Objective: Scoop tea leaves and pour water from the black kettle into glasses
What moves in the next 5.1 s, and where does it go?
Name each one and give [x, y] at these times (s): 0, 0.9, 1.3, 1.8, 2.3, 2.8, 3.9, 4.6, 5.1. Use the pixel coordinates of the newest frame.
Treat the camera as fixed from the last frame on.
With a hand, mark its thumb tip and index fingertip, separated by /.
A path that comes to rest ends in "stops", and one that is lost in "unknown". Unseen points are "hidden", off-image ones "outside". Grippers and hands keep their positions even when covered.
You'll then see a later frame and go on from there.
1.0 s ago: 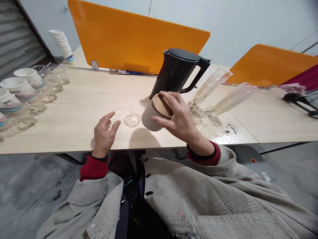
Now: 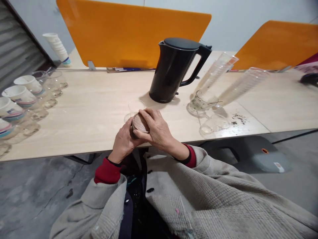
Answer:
beige ceramic tea canister: [138, 129] [141, 127] [140, 127] [140, 127] [143, 128] [145, 130] [145, 132] [142, 128] [143, 128]
round wooden lid: [141, 123] [173, 108] [177, 115] stops
long golden spoon: [210, 103] [210, 103] [210, 102] [209, 101] [203, 93] [159, 128] [159, 127] [161, 106] [150, 102]
right hand: [131, 132]/[134, 112] [164, 110]/[172, 99] [189, 105]/[200, 96] [216, 99]/[212, 100] [228, 97]/[221, 96] [171, 125]/[162, 129] [171, 122]/[166, 125] [179, 101]/[177, 104] [160, 102]/[152, 103]

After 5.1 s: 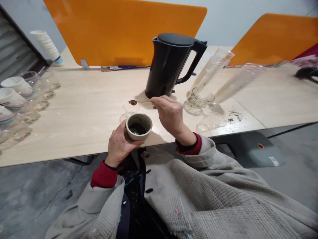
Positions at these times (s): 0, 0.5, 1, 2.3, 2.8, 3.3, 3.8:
beige ceramic tea canister: [139, 128] [138, 128] [137, 127] [140, 130] [162, 108] [136, 85] [128, 91]
long golden spoon: [145, 102] [142, 103] [212, 81] [209, 100] stops
left hand: [142, 140]/[128, 119] [142, 140]/[129, 119] [141, 138]/[128, 118] [145, 142]/[131, 120] [121, 126]/[115, 117] [124, 127]/[119, 119] [124, 128]/[121, 120]
right hand: [155, 102]/[147, 103] [154, 103]/[146, 105] [229, 82]/[223, 82] [143, 152]/[146, 111] [156, 115]/[169, 88] [130, 87]/[140, 69] [124, 94]/[132, 76]

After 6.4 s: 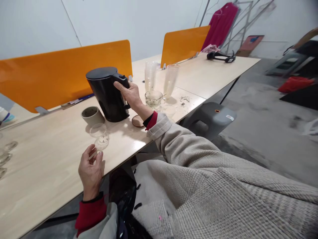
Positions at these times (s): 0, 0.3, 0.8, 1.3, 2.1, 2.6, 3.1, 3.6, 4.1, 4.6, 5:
black electric kettle: [109, 94] [113, 98] [117, 99] [125, 101] [129, 133] [131, 134] [128, 133] [127, 131] stops
left hand: [102, 150]/[94, 145] [102, 151]/[96, 146] [102, 152]/[96, 147] [103, 153]/[97, 146] [135, 155]/[125, 131] [136, 153]/[131, 132] [131, 150]/[130, 133] [129, 148]/[129, 132] stops
right hand: [111, 80]/[116, 87] [120, 84]/[124, 88] [135, 80]/[140, 93] [153, 74]/[167, 92] [103, 81]/[143, 94] [100, 84]/[132, 96] [90, 87]/[123, 100] [98, 85]/[117, 100] [106, 82]/[117, 99] [102, 83]/[117, 100] [107, 81]/[117, 100]

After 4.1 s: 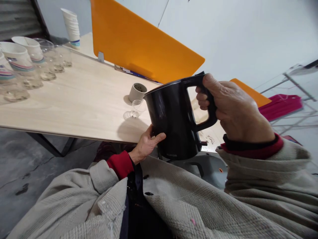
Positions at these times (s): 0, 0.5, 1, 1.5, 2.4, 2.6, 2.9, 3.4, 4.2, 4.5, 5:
black electric kettle: [172, 119] [172, 120] [173, 120] [177, 119] [170, 84] [171, 85] [173, 87] [174, 88] stops
left hand: [167, 133]/[164, 123] [167, 133]/[163, 123] [168, 133]/[164, 123] [173, 135]/[165, 120] [130, 114]/[122, 101] [131, 114]/[124, 103] [131, 116]/[125, 107] [131, 116]/[125, 108] [130, 122]/[127, 108] stops
right hand: [202, 74]/[199, 92] [200, 72]/[199, 92] [204, 73]/[200, 93] [222, 76]/[219, 99] [192, 66]/[189, 79] unknown

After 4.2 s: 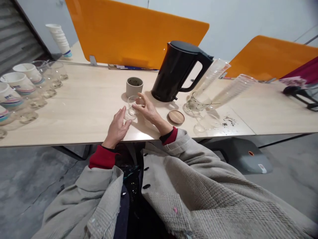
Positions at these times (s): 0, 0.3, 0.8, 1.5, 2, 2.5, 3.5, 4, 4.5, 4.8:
round wooden lid: [176, 117] [176, 117] [176, 117] [176, 117] [175, 114] [156, 90] [135, 80] stops
left hand: [130, 121]/[126, 107] [130, 121]/[128, 107] [130, 119]/[126, 106] [126, 117]/[121, 109] [127, 119]/[124, 111] [128, 121]/[124, 113] [131, 123]/[126, 114] [131, 122]/[126, 111] [131, 123]/[129, 112] [125, 119]/[121, 110]
right hand: [130, 105]/[134, 92] [130, 108]/[134, 96] [186, 89]/[186, 81] [143, 114]/[144, 105] [167, 117]/[167, 113] [152, 90]/[154, 89] [131, 85]/[128, 84] [144, 89]/[142, 83] [150, 104]/[143, 101] [146, 117]/[148, 108]

